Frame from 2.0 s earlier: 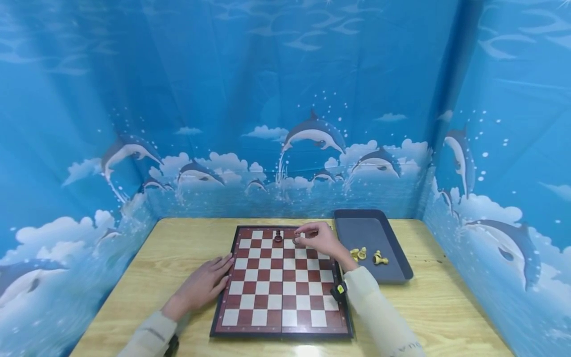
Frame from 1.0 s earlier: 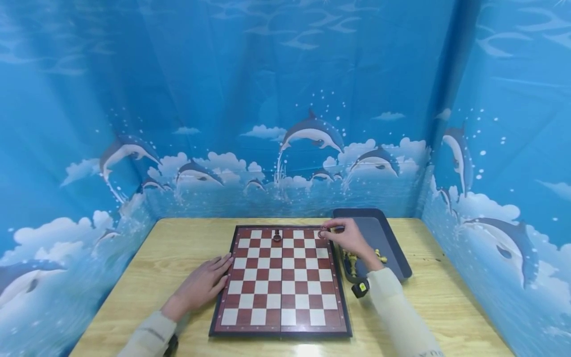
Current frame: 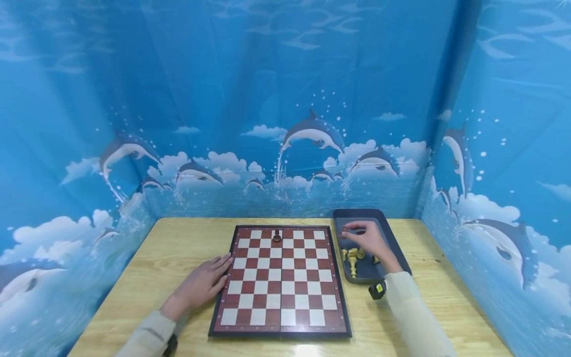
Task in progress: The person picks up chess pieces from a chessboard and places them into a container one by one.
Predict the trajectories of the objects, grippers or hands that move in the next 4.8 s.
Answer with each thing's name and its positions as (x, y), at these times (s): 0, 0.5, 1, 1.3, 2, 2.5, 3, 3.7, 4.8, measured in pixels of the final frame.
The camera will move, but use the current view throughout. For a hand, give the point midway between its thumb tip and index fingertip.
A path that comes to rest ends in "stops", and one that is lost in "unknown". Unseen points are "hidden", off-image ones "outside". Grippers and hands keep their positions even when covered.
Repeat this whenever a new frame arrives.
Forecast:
dark brown chess piece: (358, 231) (361, 232) (362, 232) (361, 232) hidden hidden hidden (376, 220) (376, 220)
right hand: (342, 231) (346, 233) (347, 233) (347, 234) (348, 233) (348, 230) (341, 229) (323, 226) (296, 228)

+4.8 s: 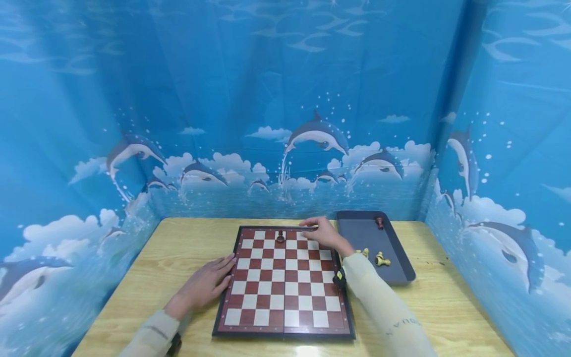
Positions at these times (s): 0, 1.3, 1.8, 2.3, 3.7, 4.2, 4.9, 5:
dark brown chess piece: (280, 237) (280, 237) (280, 236) (283, 233) (304, 224) (314, 223) (334, 221) (337, 222)
right hand: (300, 229) (279, 232) (276, 234) (278, 233) (293, 227) (304, 224) (324, 224) (327, 224)

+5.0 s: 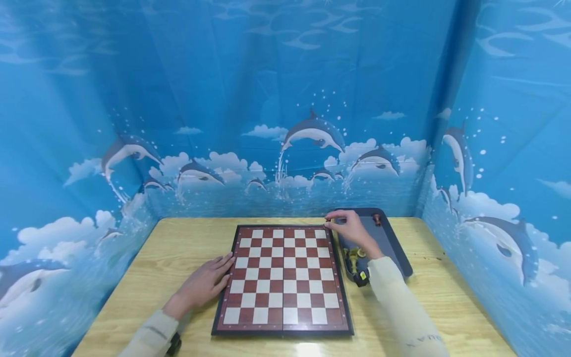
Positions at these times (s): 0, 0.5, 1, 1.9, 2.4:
dark brown chess piece: (335, 219) (344, 219) (350, 221) (354, 229) (350, 236)
right hand: (324, 221) (335, 221) (341, 223) (346, 229) (346, 232)

